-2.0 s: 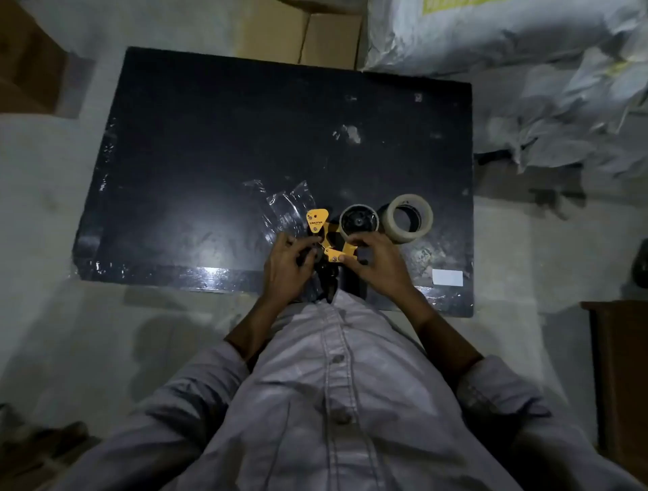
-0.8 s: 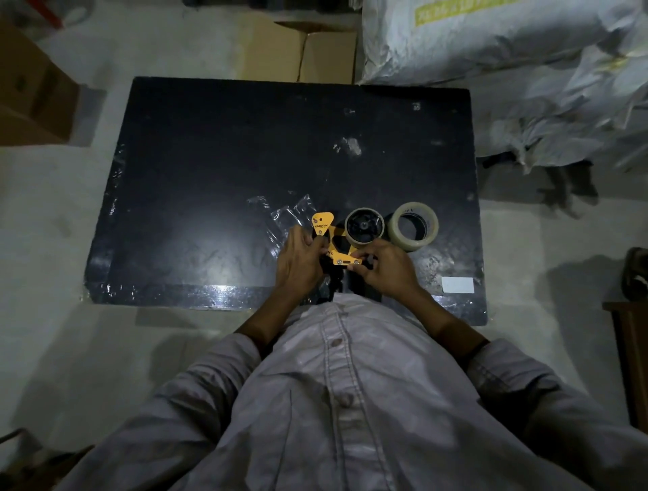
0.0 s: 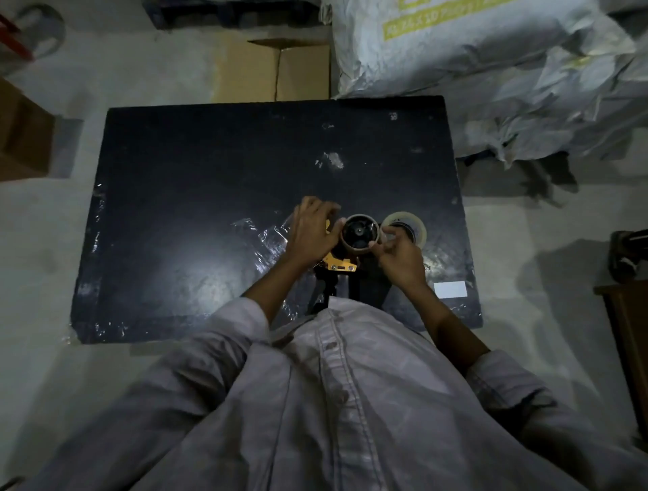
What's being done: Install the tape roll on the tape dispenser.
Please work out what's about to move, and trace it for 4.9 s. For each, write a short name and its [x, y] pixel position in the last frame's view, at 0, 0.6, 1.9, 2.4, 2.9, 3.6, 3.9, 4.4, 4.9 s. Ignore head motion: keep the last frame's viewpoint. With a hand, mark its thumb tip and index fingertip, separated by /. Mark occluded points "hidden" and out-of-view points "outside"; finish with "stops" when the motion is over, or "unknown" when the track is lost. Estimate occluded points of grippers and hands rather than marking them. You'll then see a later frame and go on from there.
empty tape core: [360, 233] [356, 232] [355, 234] [354, 232] [352, 229] [353, 230] [351, 228] stops
left hand: [341, 216]/[335, 208] [342, 229]/[340, 219] [348, 228]/[348, 222] [348, 228]/[345, 220] [348, 227]/[340, 218] [343, 234]/[342, 221] [353, 253]/[345, 214] [354, 249]/[343, 214] [359, 245]/[334, 217]
right hand: [373, 237]/[385, 226] [360, 230]/[369, 215] [358, 230]/[368, 246] [356, 229]/[368, 244] [358, 228]/[371, 239] [355, 228]/[370, 237] [350, 229]/[366, 230] [350, 227]/[370, 225] [346, 228]/[365, 223]

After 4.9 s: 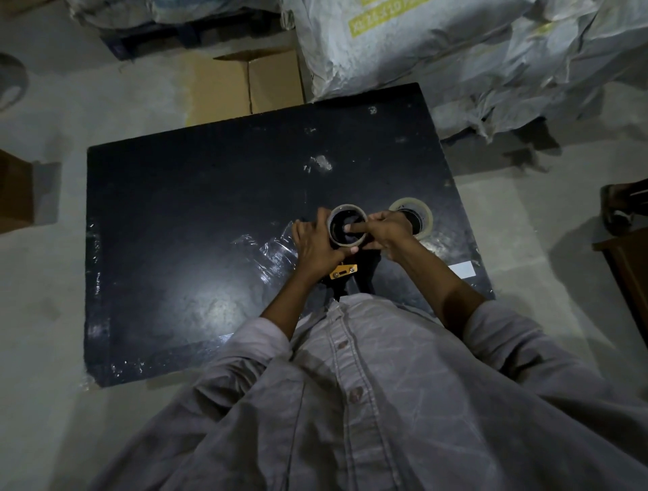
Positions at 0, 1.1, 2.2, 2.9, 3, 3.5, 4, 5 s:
yellow and black tape dispenser: [343, 269] [334, 261] [338, 256] [332, 260] stops
empty tape core: [348, 226] [343, 203] [356, 180] stops
full roll of clear tape: [411, 218] [411, 218] [401, 220] [345, 222] [341, 223] [336, 226] [340, 225] [342, 221]
left hand: [361, 243]/[332, 219] [348, 221]/[324, 189] [333, 224]/[326, 209] [313, 245]/[316, 209] [311, 245]/[318, 212] [313, 224]/[317, 216] [321, 212]/[320, 213] [319, 202]/[325, 220]
right hand: [345, 228]/[363, 220] [355, 201]/[357, 199] [384, 247]/[395, 191] [343, 243]/[337, 188] [343, 246]/[330, 192] [349, 249]/[322, 199] [347, 224]/[330, 192] [347, 196]/[356, 219]

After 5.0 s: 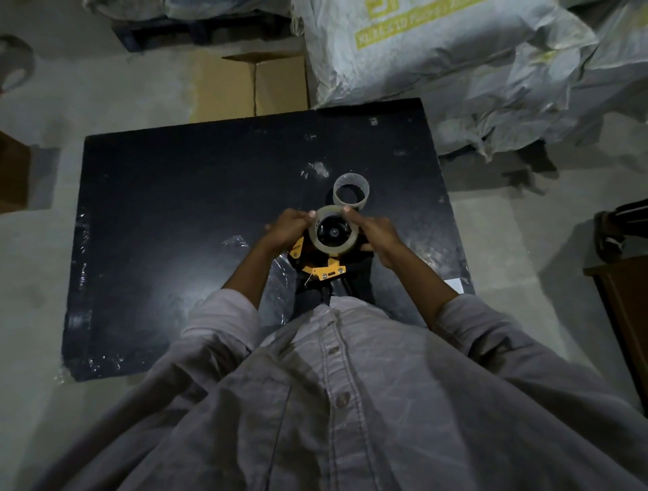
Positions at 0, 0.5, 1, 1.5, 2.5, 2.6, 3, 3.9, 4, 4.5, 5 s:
full roll of clear tape: [333, 230] [333, 231] [330, 227] [326, 231] [328, 236] [328, 236] [331, 237] [330, 242] stops
left hand: [313, 209]/[318, 227] [320, 209]/[316, 226] [315, 212]/[312, 227] [312, 218]/[313, 229] [312, 234]/[309, 241] [312, 237]/[310, 240] [318, 225]/[319, 239] [318, 247]/[317, 248] [319, 246]/[317, 249] [308, 229]/[317, 239] [306, 233]/[314, 239]
right hand: [341, 205]/[349, 228] [338, 207]/[344, 226] [331, 201]/[345, 220] [332, 211]/[331, 224] [332, 224]/[333, 234] [333, 231]/[334, 235] [335, 234]/[336, 236] [336, 240]/[338, 241] [336, 238]/[339, 240] [339, 225]/[338, 237] [335, 227]/[338, 236]

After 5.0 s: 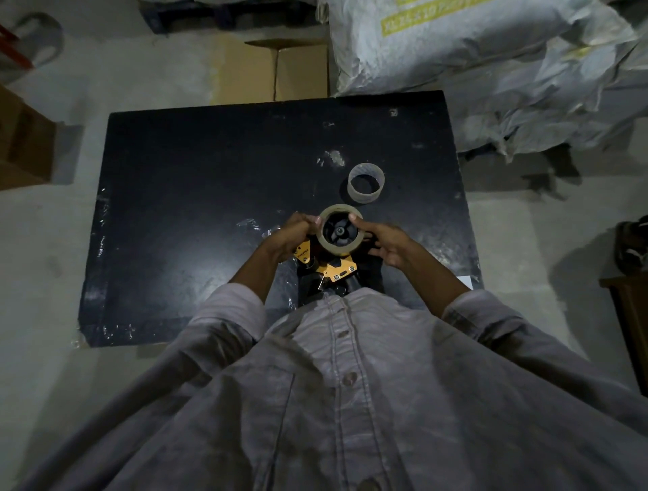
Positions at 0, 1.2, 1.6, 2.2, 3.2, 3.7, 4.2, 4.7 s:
left hand: [319, 221]/[326, 227] [321, 226]/[323, 231] [322, 232]/[324, 231] [324, 231]/[323, 233] [338, 256]/[319, 253] [330, 252]/[322, 252] [328, 256]/[322, 255] [326, 252]/[320, 258]
right hand: [348, 216]/[350, 226] [346, 223]/[347, 229] [344, 228]/[348, 231] [347, 227]/[350, 232] [345, 232]/[352, 237] [345, 231]/[353, 238] [337, 269]/[353, 277] [339, 273]/[357, 258]

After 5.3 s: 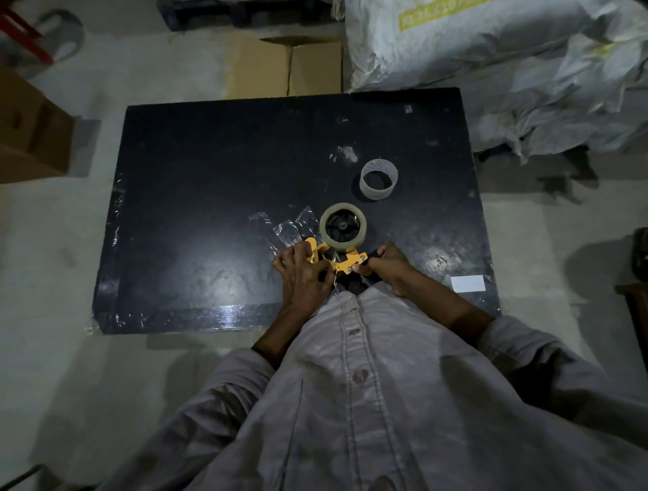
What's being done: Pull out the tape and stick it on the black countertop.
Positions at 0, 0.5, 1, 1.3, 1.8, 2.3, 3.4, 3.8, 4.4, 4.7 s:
yellow and black tape dispenser: [347, 261] [345, 262] [343, 248] [344, 247] [344, 247] [344, 247] [348, 247] [347, 247] [349, 247] [347, 252]
full roll of clear tape: [343, 226] [343, 226] [350, 213] [350, 213] [350, 213] [350, 214] [348, 211] [349, 211] [349, 212] [346, 217]
left hand: [330, 264]/[326, 266] [320, 277]/[313, 279] [308, 272]/[300, 283] [326, 261]/[317, 271] [321, 248]/[314, 258] [320, 247]/[313, 257] [333, 238]/[329, 227] [335, 234]/[330, 228] [328, 243]/[330, 242] [325, 252]/[324, 262]
right hand: [357, 268]/[372, 255] [354, 269]/[375, 253] [353, 244]/[377, 241] [389, 218]/[399, 200] [373, 230]/[374, 228] [379, 210]/[383, 218] [359, 197]/[336, 236] [358, 196]/[332, 234] [339, 258]/[348, 250] [351, 262]/[352, 243]

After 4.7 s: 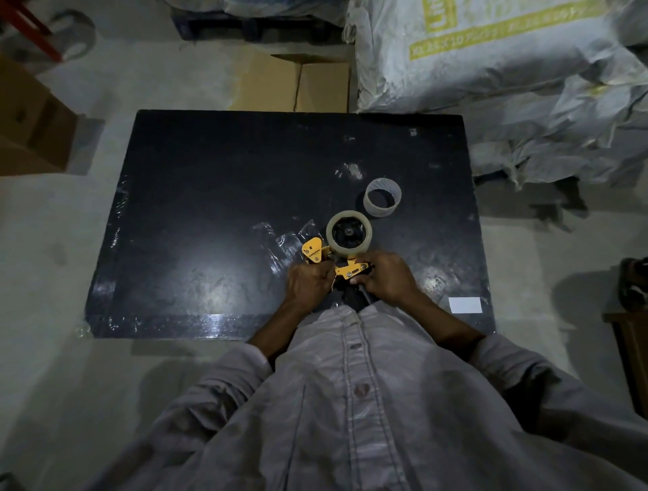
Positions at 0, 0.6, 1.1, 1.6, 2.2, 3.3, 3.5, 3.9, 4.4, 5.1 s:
yellow and black tape dispenser: [348, 267] [347, 264] [345, 264] [345, 264] [345, 263] [347, 266] [348, 265] [348, 266] [349, 265] [329, 268]
full roll of clear tape: [349, 233] [351, 228] [347, 228] [347, 229] [346, 229] [345, 232] [345, 231] [344, 231] [345, 231] [331, 235]
left hand: [326, 266]/[325, 276] [318, 286]/[320, 288] [310, 277]/[309, 275] [306, 276]/[308, 272] [305, 278]/[307, 274] [311, 261]/[319, 282] [315, 263]/[321, 279] [316, 277]/[321, 281] [316, 282]/[321, 279] [290, 277]/[295, 280]
right hand: [351, 277]/[353, 258] [355, 273]/[358, 259] [358, 274]/[368, 253] [352, 276]/[363, 250] [334, 282]/[362, 254] [373, 256]/[361, 274] [370, 256]/[359, 274] [370, 258]/[361, 274] [374, 252]/[360, 274] [342, 258]/[332, 290]

